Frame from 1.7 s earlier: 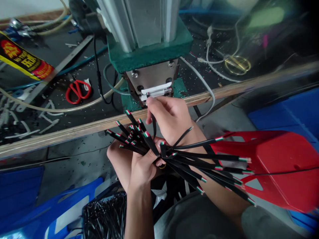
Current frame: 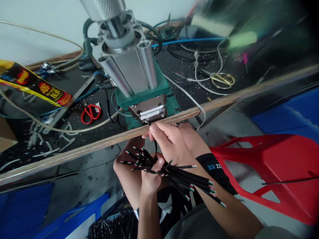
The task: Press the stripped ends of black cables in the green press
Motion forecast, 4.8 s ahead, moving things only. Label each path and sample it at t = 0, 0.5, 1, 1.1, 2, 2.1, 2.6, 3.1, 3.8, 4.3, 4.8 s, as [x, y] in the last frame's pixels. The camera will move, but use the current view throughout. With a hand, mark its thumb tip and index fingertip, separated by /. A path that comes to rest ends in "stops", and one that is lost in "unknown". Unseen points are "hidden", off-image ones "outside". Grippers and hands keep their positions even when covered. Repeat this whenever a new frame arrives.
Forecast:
bundle of black cables: [167, 171] [166, 174] [166, 176] [166, 176] [171, 161] [172, 161] [171, 161] [171, 163] [164, 176] [173, 176] [173, 179]
right hand: [150, 125]/[154, 142] [156, 146]/[161, 165] [145, 162]/[152, 163] [143, 165]/[152, 165] [138, 122]/[149, 135] [137, 121]/[148, 135] [137, 115]/[150, 133] [139, 115]/[150, 134] [154, 147]/[157, 162] [157, 162]/[157, 160] [151, 148]/[160, 150]

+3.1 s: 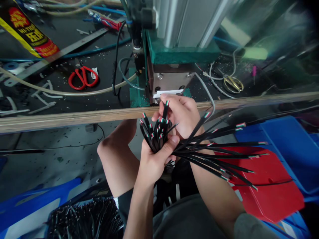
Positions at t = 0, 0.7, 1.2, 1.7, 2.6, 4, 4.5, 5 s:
bundle of black cables: [180, 149] [181, 159] [178, 164] [181, 167] [181, 149] [177, 160] [176, 166] [179, 179]
right hand: [157, 87]/[161, 114] [176, 124]/[170, 144] [169, 144]/[164, 144] [170, 125]/[174, 132] [158, 90]/[162, 113] [177, 112]/[169, 135] [168, 131]/[163, 140] [158, 154]/[157, 157]

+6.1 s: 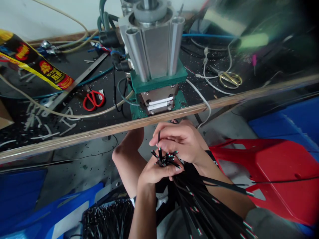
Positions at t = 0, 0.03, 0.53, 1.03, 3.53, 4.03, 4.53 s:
bundle of black cables: [179, 177] [179, 177] [178, 166] [177, 164] [172, 163] [169, 162] [172, 162]
left hand: [181, 162]/[181, 166] [182, 162]/[180, 166] [179, 157]/[174, 157] [183, 153]/[177, 155] [166, 154]/[164, 159] [164, 152]/[163, 152] [168, 154]/[163, 157]
right hand: [153, 146]/[150, 150] [154, 143]/[151, 148] [152, 110]/[157, 127] [150, 104]/[159, 124] unknown

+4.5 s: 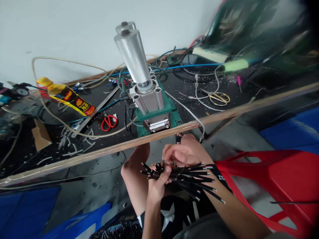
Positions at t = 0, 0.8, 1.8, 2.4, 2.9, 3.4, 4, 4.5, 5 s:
bundle of black cables: [173, 174] [173, 167] [172, 160] [169, 162] [171, 172] [174, 179] [176, 184] stops
left hand: [168, 166]/[166, 169] [168, 157]/[170, 161] [167, 151]/[168, 153] [167, 154]/[168, 158] unknown

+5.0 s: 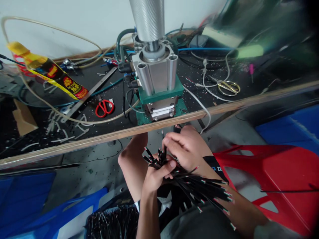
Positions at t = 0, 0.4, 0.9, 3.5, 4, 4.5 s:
bundle of black cables: [178, 174] [181, 170] [180, 164] [184, 182] [180, 177] [184, 173]
left hand: [177, 161]/[174, 167] [179, 158]/[180, 165] [179, 155]/[175, 158] [175, 165]/[172, 171] [175, 162]/[172, 165] [180, 159]/[177, 166]
right hand: [163, 138]/[169, 150] [157, 119]/[160, 133] [156, 116]/[159, 132] [199, 158]/[192, 183] [164, 160]/[168, 164] [168, 131]/[171, 139]

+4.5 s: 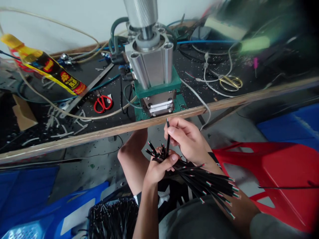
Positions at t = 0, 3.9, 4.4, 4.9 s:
bundle of black cables: [180, 167] hidden [163, 181] [178, 162]

